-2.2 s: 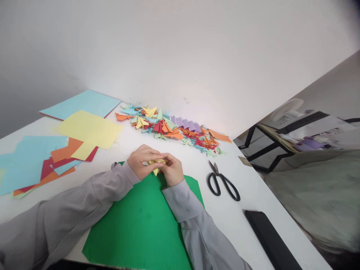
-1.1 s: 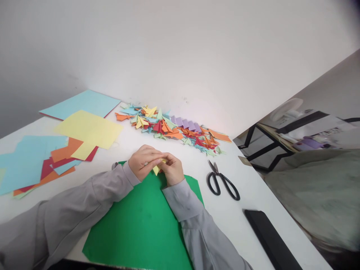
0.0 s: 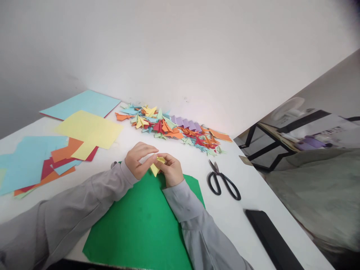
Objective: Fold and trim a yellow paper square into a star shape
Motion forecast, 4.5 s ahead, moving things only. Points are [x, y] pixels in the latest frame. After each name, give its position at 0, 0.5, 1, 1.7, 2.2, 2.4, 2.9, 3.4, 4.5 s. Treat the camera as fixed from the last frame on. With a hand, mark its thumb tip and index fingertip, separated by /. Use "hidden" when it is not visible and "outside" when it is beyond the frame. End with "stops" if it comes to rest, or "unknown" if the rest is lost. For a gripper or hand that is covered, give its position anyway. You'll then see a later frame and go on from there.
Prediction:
left hand: [155, 156]/[161, 153] [158, 160]/[164, 159] [161, 163]/[165, 162] [161, 165]/[163, 167] [163, 165]/[164, 168] [162, 166]/[161, 168] [157, 164]/[164, 159] [157, 157]/[158, 158] [155, 153]/[157, 155]

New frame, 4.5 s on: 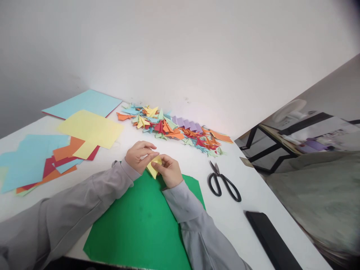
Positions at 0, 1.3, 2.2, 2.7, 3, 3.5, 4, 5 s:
folded yellow paper: [153, 166] [154, 157] stops
left hand: [155, 153]/[157, 155] [158, 155]/[153, 151] [159, 158]/[154, 151] [161, 158]/[156, 152] [160, 155]/[156, 152] [158, 157]/[154, 155] stops
right hand: [151, 163]/[154, 160] [160, 156]/[157, 156] [160, 156]/[158, 157] [159, 158]/[158, 157] [161, 157]/[158, 156] [156, 159]/[157, 156] [159, 157]/[158, 157] [159, 157]/[159, 157]

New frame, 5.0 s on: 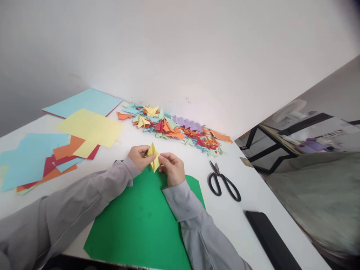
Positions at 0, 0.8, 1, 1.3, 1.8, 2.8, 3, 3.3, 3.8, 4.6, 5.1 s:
folded yellow paper: [154, 157] [157, 157] [156, 157] [156, 159] [157, 158] [160, 158] stops

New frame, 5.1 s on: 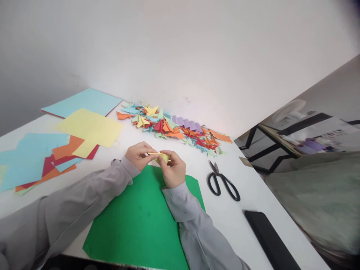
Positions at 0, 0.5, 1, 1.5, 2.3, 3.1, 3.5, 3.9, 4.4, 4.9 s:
folded yellow paper: [161, 157] [162, 158] [163, 158] [162, 158] [160, 157] [162, 157] [161, 157] [160, 157] [155, 163] [153, 163]
left hand: [158, 155]/[159, 154] [158, 155]/[159, 153] [157, 153]/[159, 153] [157, 152]/[158, 155] [152, 146]/[153, 156] [156, 153]/[157, 153] [154, 152]/[156, 153] [158, 156]/[159, 150] stops
right hand: [160, 156]/[160, 152] [161, 157]/[160, 152] [162, 156]/[161, 152] [160, 157]/[159, 152] [160, 156]/[159, 152] [161, 156]/[161, 152] [160, 157]/[160, 152] [157, 157]/[158, 153] [158, 156]/[157, 156] [157, 158]/[156, 159]

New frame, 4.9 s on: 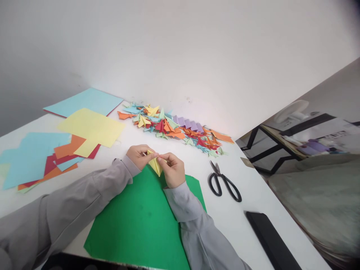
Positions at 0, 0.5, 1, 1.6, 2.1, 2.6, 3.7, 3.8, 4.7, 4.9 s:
folded yellow paper: [154, 163] [153, 164] [152, 162] [155, 159] [154, 156] [155, 148] [155, 148] [155, 148] [152, 152] [151, 152]
left hand: [158, 154]/[157, 156] [154, 146]/[154, 157] [153, 142]/[152, 155] [161, 156]/[157, 154] [157, 152]/[154, 151] [158, 157]/[157, 147] [161, 162]/[156, 151] [160, 161]/[156, 151] [160, 155]/[155, 153] [160, 154]/[155, 153]

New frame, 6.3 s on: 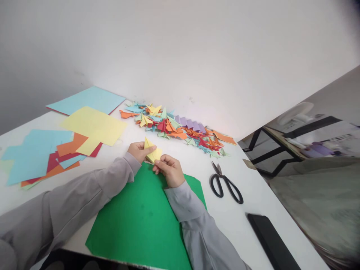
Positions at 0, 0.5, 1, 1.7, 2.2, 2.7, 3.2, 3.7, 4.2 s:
folded yellow paper: [152, 151] [152, 154] [157, 152] [155, 155] [154, 154] [160, 151] stops
left hand: [159, 148]/[155, 146] [160, 151]/[156, 149] [160, 149]/[158, 151] [160, 151]/[155, 153] [158, 146]/[153, 153] [160, 149]/[156, 151] [161, 148]/[157, 152] [161, 149]/[154, 155] [162, 150]/[154, 156]
right hand: [154, 161]/[158, 165] [154, 160]/[158, 167] [159, 155]/[159, 162] [153, 157]/[154, 162] [152, 157]/[151, 167] [158, 153]/[155, 162] stops

